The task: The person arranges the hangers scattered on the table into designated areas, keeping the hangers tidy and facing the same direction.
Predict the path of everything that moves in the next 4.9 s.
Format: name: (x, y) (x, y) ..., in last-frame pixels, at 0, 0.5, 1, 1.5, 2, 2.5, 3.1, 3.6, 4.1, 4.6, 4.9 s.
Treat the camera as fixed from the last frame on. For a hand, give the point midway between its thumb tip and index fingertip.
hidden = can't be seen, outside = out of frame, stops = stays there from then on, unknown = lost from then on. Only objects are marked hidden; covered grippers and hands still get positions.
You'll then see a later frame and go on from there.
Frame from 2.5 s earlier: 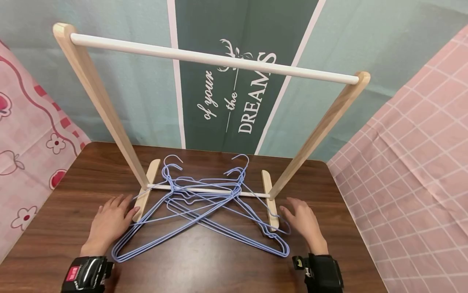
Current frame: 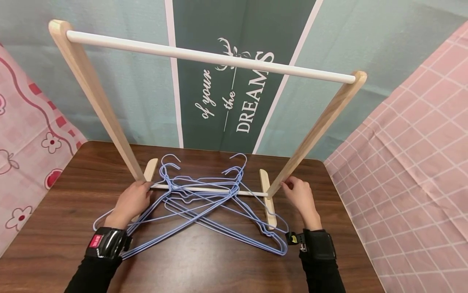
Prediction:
light blue wire hanger: (170, 200) (170, 200) (170, 200) (170, 200) (169, 202) (168, 205) (167, 206) (166, 208) stops
left hand: (153, 189) (157, 188) (158, 186) (158, 187) (160, 187) (158, 191) (155, 194) (155, 198) (154, 199) stops

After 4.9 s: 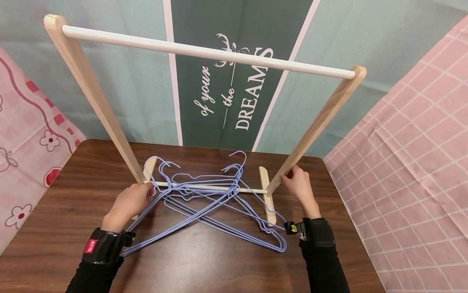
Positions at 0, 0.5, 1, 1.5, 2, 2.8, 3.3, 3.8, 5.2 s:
light blue wire hanger: (162, 208) (160, 209) (155, 209) (149, 207) (140, 201) (127, 184) (119, 167) (109, 153) (89, 121)
left hand: (153, 199) (150, 200) (145, 199) (137, 199) (128, 192) (113, 175) (105, 153) (92, 137) (65, 88)

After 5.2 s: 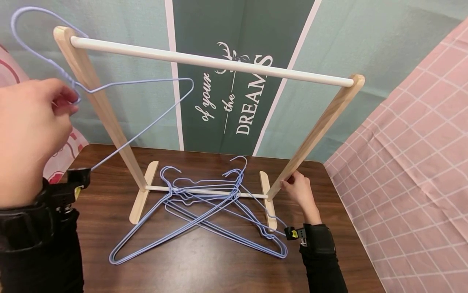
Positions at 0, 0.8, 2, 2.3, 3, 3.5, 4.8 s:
light blue wire hanger: (93, 127) (105, 133) (111, 129) stops
left hand: (70, 95) (83, 108) (91, 111) (101, 120) (136, 142) (151, 158) (166, 190)

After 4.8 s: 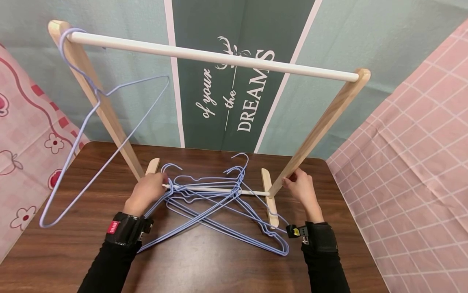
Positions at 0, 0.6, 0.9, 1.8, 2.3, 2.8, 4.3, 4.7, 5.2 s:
left hand: (167, 188) (168, 195) (167, 197) (168, 199) (167, 200) (166, 202) (164, 205) (164, 202) (163, 201)

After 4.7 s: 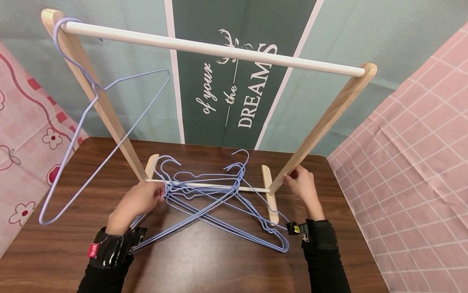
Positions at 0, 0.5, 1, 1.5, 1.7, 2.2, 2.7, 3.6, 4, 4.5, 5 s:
light blue wire hanger: (174, 208) (172, 206) (168, 203) (164, 200) (162, 199) (158, 195) (156, 193) (147, 180) (137, 170) (132, 162) (125, 155)
left hand: (164, 199) (162, 198) (159, 196) (156, 194) (153, 194) (149, 189) (147, 185) (138, 169) (127, 157) (121, 147) (114, 139)

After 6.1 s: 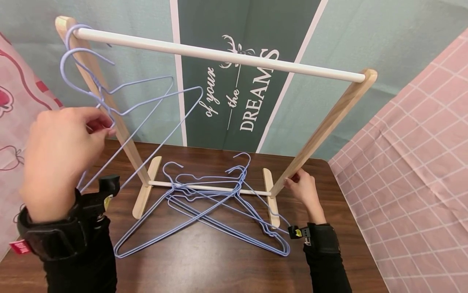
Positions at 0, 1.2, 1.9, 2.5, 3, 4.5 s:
light blue wire hanger: (121, 145) (115, 123) (121, 129) (117, 126) stops
left hand: (109, 127) (103, 100) (109, 104) (108, 103) (101, 101) (152, 141)

